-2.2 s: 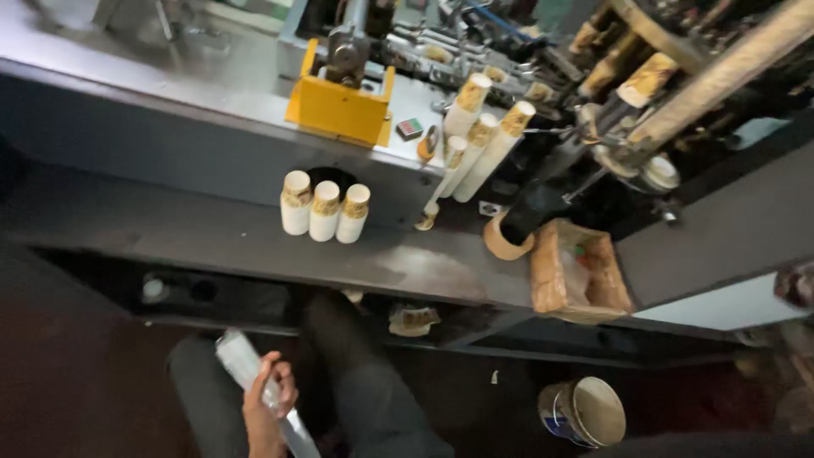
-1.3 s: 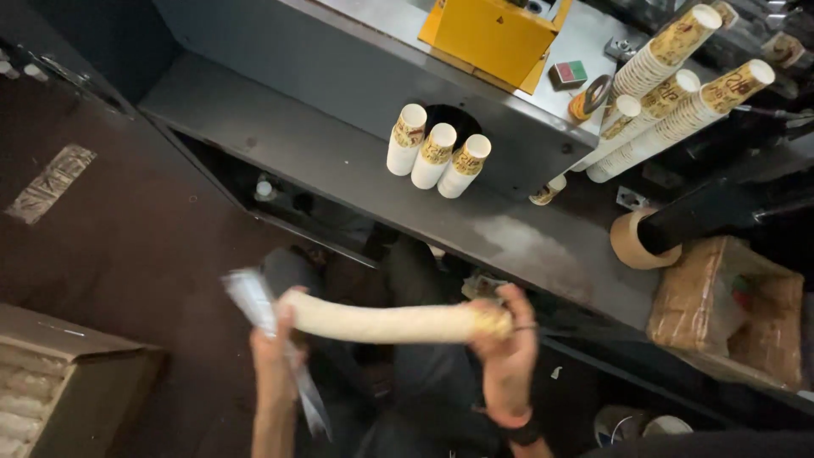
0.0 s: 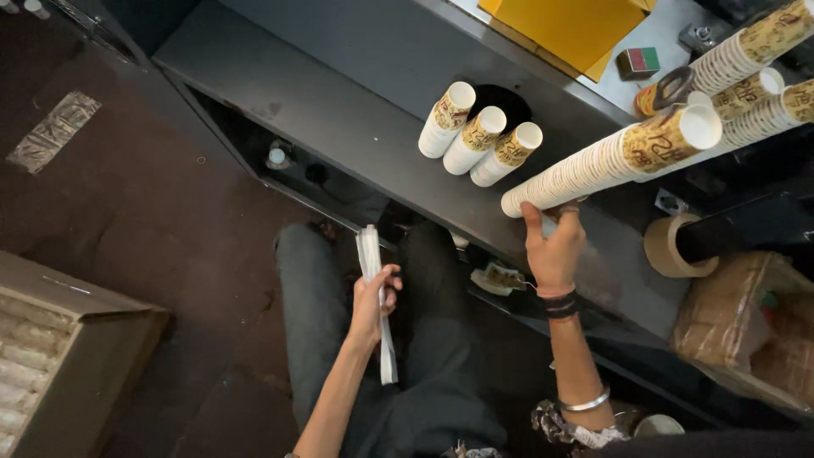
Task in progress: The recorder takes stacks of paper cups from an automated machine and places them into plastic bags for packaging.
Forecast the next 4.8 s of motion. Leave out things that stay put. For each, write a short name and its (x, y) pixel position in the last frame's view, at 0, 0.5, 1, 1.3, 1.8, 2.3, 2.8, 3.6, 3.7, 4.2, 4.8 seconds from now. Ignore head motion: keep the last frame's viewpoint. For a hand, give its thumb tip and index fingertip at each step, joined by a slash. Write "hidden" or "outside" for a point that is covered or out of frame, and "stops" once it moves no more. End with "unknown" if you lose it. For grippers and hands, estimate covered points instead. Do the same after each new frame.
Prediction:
bundle of clear plastic bags: (376, 303) (379, 304) (379, 303) (380, 302) (380, 303) (497, 247) (530, 219) (373, 292) (363, 295) (369, 295) (370, 296)
long stack of paper cups: (608, 163) (603, 159) (602, 173) (612, 168) (658, 162) (619, 168) (653, 161) (698, 213) (658, 175) (607, 157) (621, 137)
single paper cup: hidden hidden hidden hidden hidden hidden hidden (412, 259) (388, 252) (402, 259) (404, 261)
short stack of paper cups: hidden hidden hidden hidden hidden hidden hidden (543, 203) (543, 203) (533, 195) (523, 186)
left hand: (386, 268)/(396, 270) (388, 269)/(398, 271) (388, 269)/(398, 271) (389, 268)/(399, 269) (393, 270)/(402, 271) (522, 240)/(514, 212) (561, 221)/(549, 187) (398, 264)/(398, 261) (378, 259)/(383, 255) (389, 262)/(392, 257) (388, 263)/(392, 260)
right hand: (524, 204)/(547, 197) (525, 199)/(576, 172) (524, 207)/(569, 188) (552, 199)/(594, 163) (566, 197)/(602, 161) (564, 198)/(596, 172) (574, 200)/(609, 176) (587, 214)/(629, 187) (559, 205)/(594, 187) (543, 185)/(578, 166) (551, 173)/(584, 157)

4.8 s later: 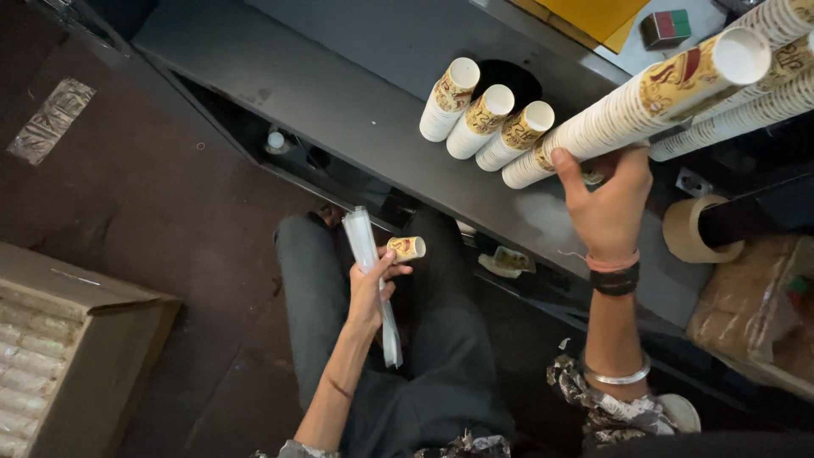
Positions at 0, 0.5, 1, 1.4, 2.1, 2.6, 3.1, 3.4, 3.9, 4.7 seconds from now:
long stack of paper cups: (636, 108) (692, 151) (597, 169) (618, 163) (585, 176) stops
short stack of paper cups: (528, 167) (544, 155) stops
medium stack of paper cups: (712, 91) (712, 91) (712, 91) (712, 91) (712, 91) (762, 87) (710, 173) (668, 195) (662, 182) (658, 181)
right hand: (557, 152)/(593, 132) (606, 186)/(659, 155) (576, 185)/(612, 158) (601, 177)/(654, 135) (611, 174)/(645, 157) (713, 94)/(775, 78) (651, 196)/(691, 176) (610, 215)/(645, 186) (609, 209)/(646, 183) (612, 211)/(651, 180)

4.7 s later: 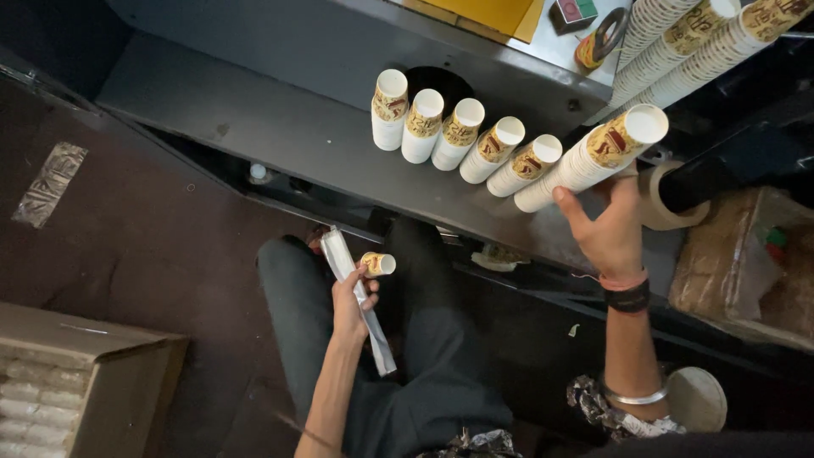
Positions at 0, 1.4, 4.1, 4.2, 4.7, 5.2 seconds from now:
bundle of clear plastic bags: (359, 300) (359, 301) (362, 301) (362, 302) (362, 334) (387, 339)
medium stack of paper cups: (590, 159) (534, 184) stops
short stack of paper cups: hidden (588, 204) (558, 202) stops
left hand: (361, 267)/(368, 259) (364, 268)/(369, 263) (369, 269)/(376, 267) (368, 269)/(376, 266) (379, 309)/(383, 302) (390, 365)/(365, 316)
right hand: (556, 193)/(588, 159) (595, 208)/(637, 173) unknown

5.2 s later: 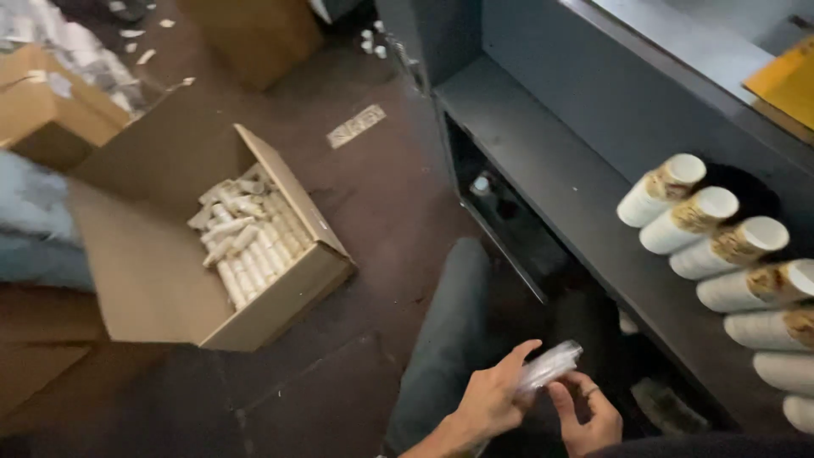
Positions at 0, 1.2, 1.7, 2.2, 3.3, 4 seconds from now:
bundle of clear plastic bags: (534, 377) (509, 365) (525, 380) outside (546, 383) (407, 364)
short stack of paper cups: (801, 412) (801, 412) (801, 412) (801, 412) (505, 448) (449, 382)
left hand: (529, 398)/(536, 343) (535, 374)/(543, 376) (544, 393)/(541, 395) (540, 441)/(543, 455) (573, 412)/(568, 412) (421, 343)/(428, 354)
right hand: (555, 381)/(554, 374) (575, 382)/(567, 368) (588, 396)/(563, 395) outside (552, 433)/(541, 440) (590, 408)/(579, 386)

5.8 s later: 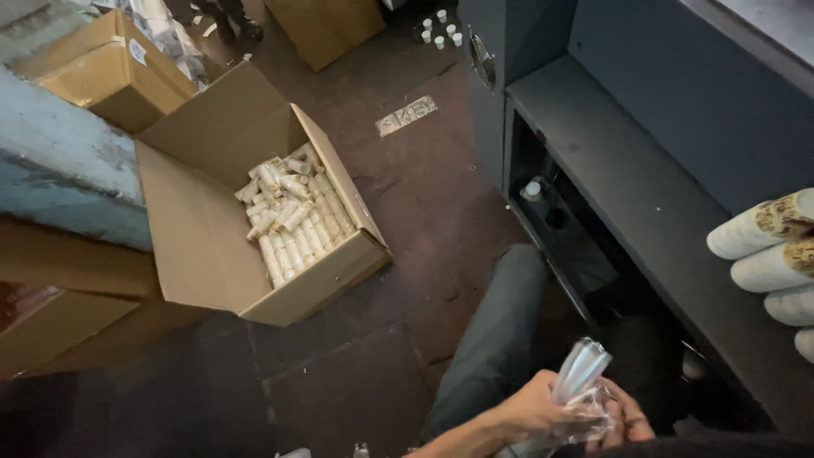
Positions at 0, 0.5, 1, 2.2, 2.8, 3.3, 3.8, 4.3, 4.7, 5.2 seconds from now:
bundle of clear plastic bags: (566, 388) (573, 393) outside (533, 403) (426, 354) (546, 376) (543, 402) (528, 375) (533, 382) (540, 430)
medium stack of paper cups: outside outside outside (519, 451) (465, 372) hidden hidden hidden hidden hidden
left hand: (592, 410)/(596, 407) (590, 421)/(584, 429) outside (566, 430)/(567, 430) (443, 324)/(466, 334) (534, 378)/(538, 345) (568, 416)/(563, 426) (561, 398)/(565, 401) (563, 408)/(566, 410) (550, 450)/(547, 453)

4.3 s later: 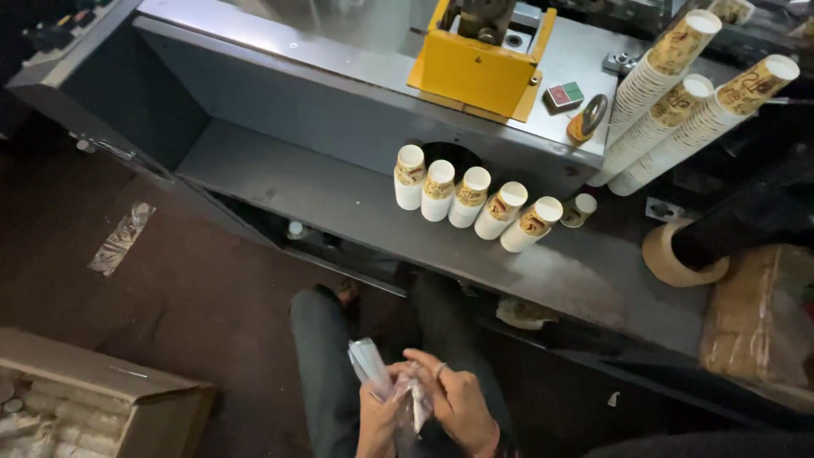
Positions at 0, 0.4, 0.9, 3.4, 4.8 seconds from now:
bundle of clear plastic bags: (376, 382) (385, 382) (421, 409) (292, 384) (353, 376)
tall stack of paper cups: (702, 126) (702, 126) (702, 126) (702, 126) (571, 196)
small stack of a few paper cups: (579, 210) (579, 210) (579, 210) (617, 194) hidden
left hand: (409, 376)/(416, 373) (417, 381)/(422, 378) (435, 418)/(439, 419) (279, 363)/(302, 345) (351, 330)/(371, 322)
right hand: (423, 366)/(411, 350) (435, 367)/(422, 358) (443, 418)/(440, 424) (602, 191)/(628, 173) (532, 229)/(560, 204)

